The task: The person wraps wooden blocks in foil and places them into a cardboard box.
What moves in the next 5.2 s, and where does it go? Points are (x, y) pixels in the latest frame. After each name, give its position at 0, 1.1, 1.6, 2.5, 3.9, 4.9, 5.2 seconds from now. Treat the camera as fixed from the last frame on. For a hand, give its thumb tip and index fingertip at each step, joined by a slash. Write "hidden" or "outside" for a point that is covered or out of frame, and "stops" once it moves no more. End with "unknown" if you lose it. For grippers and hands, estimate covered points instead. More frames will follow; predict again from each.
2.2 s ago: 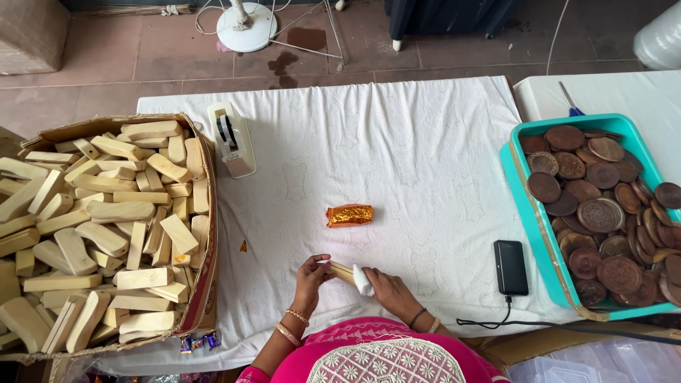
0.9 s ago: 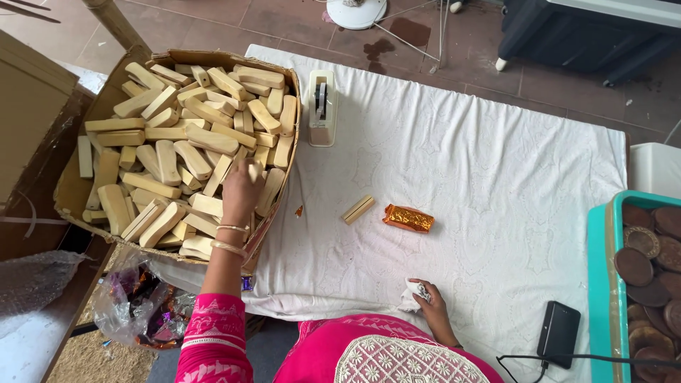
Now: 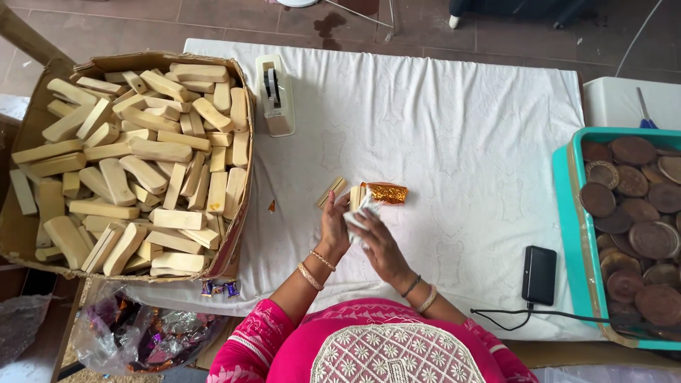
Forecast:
pale wooden block: (356, 202) (378, 232) (351, 211) (342, 213) (353, 224) (365, 220) (365, 220)
small white wiping cloth: (363, 216) (382, 223) (391, 244) (403, 256) stops
left hand: (330, 192)/(362, 192) (377, 233)/(375, 237) (354, 214)/(349, 208) (329, 206)/(324, 195) (340, 232)/(345, 226) (325, 205)/(322, 197) (324, 210)/(322, 202)
right hand: (364, 239)/(350, 219) (382, 227)/(375, 224) (393, 240)/(388, 235) (401, 255)/(400, 250) stops

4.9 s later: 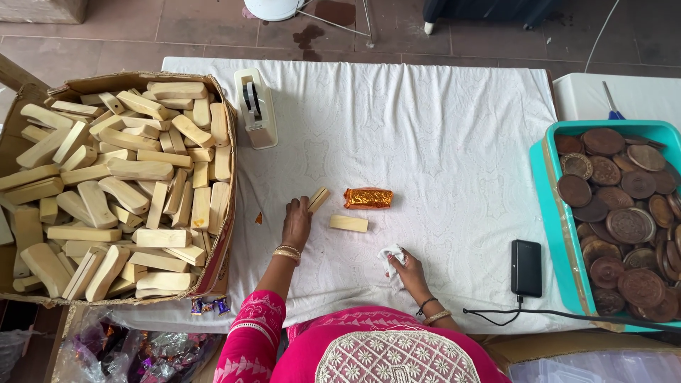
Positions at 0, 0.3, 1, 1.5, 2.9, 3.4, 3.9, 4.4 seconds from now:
pale wooden block: (316, 200) (320, 205) (354, 221) hidden (393, 229) (415, 200) (424, 195) (420, 193)
pale wooden block: (348, 223) (348, 223) (348, 223) hidden (395, 235) (416, 205) (424, 200) (420, 199)
small white wiping cloth: (392, 259) (391, 258) (393, 260) (371, 241) (413, 235) (408, 253) stops
left hand: (311, 213)/(307, 205) (311, 218)/(308, 210) (341, 230)/(343, 218) (369, 248)/(369, 232) (385, 242)/(382, 228) (403, 212)/(403, 200) (410, 201)/(416, 188) (376, 212)/(371, 178)
right hand: (389, 256)/(389, 253) (390, 256)/(390, 253) (391, 256)/(391, 252) (373, 241)/(372, 224) (424, 224)/(416, 219) (407, 257)/(410, 241) (406, 264)/(406, 244) (404, 262)/(407, 245)

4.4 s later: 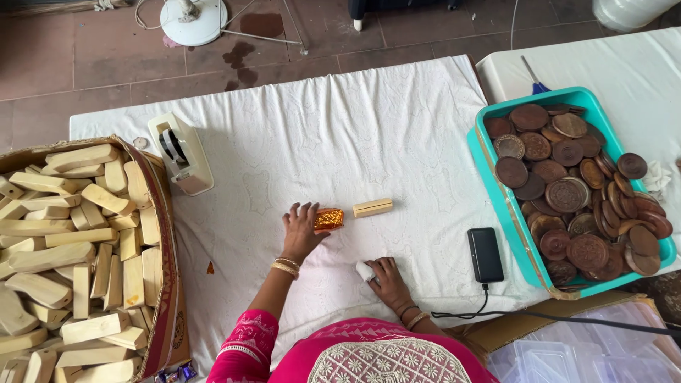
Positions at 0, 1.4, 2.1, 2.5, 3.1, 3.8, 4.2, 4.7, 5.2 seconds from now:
small white wiping cloth: (366, 270) (364, 270) (293, 281) (222, 245) (211, 252) stops
orange foil-wrapped packet: (322, 219) (319, 190) stops
left hand: (330, 237)/(317, 204) (302, 289)/(291, 265) (297, 301)/(289, 276) (243, 274)/(233, 253) outside outside outside outside outside
right hand: (369, 280)/(368, 262) (368, 280)/(369, 260) (296, 282)/(301, 262) (322, 295)/(318, 284) (322, 294)/(314, 288) (323, 308)/(317, 302) (326, 307)/(319, 300) stops

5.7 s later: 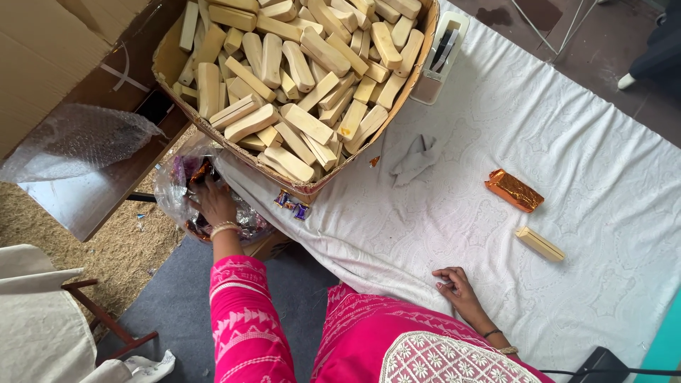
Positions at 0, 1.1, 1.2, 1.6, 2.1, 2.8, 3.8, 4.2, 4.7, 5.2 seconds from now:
left hand: (226, 188)/(208, 180) (207, 196)/(201, 195) (200, 198)/(192, 195) (259, 223)/(265, 212) (234, 214)/(235, 210) (274, 215)/(262, 215) (243, 198)/(238, 203) (233, 203)/(213, 197) (219, 195)/(216, 196) (179, 200)/(172, 199)

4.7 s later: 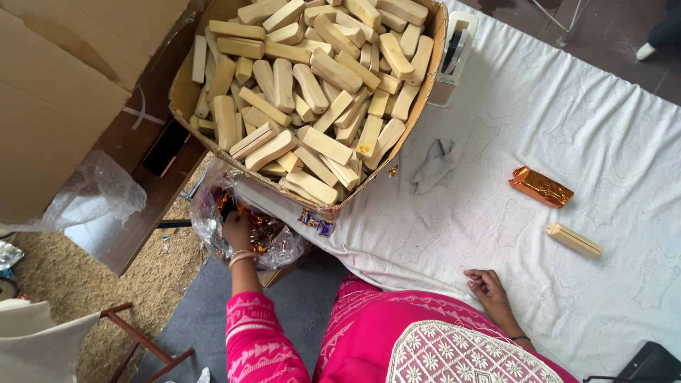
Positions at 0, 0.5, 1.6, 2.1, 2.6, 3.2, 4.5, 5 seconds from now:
orange foil sheet: hidden (224, 210) (499, 262) (543, 259) (583, 258) (526, 258) (516, 236) (515, 236)
orange foil sheet: hidden hidden hidden (512, 230) (510, 228) (533, 222) (373, 229) (238, 215)
left hand: (246, 210)/(243, 211) (210, 220)/(204, 219) (503, 237)/(500, 238) (506, 219)/(499, 222) (502, 211)/(499, 203) (528, 236)/(534, 207) (361, 240)/(370, 223) (244, 229)/(221, 220)
right hand: (469, 282)/(464, 273) (468, 280)/(464, 270) (511, 279)/(521, 249) (566, 269)/(555, 273) (596, 273)/(586, 265) (531, 246)/(526, 248) (520, 248)/(516, 239) (517, 248)/(513, 240)

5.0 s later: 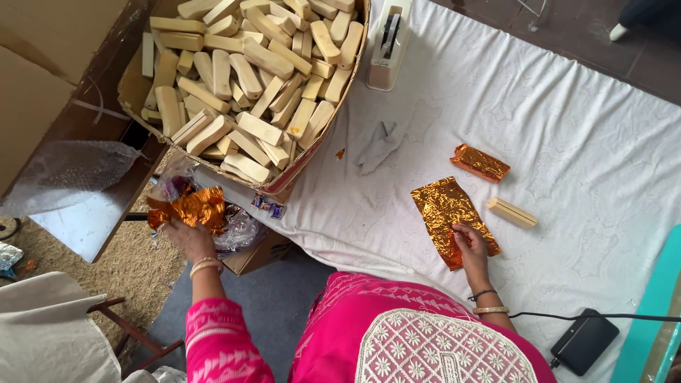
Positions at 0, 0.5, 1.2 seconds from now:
orange foil sheet: (189, 211) (223, 218) (222, 220)
left hand: (196, 224)/(172, 217) (235, 226)/(225, 225) (222, 222)/(208, 213)

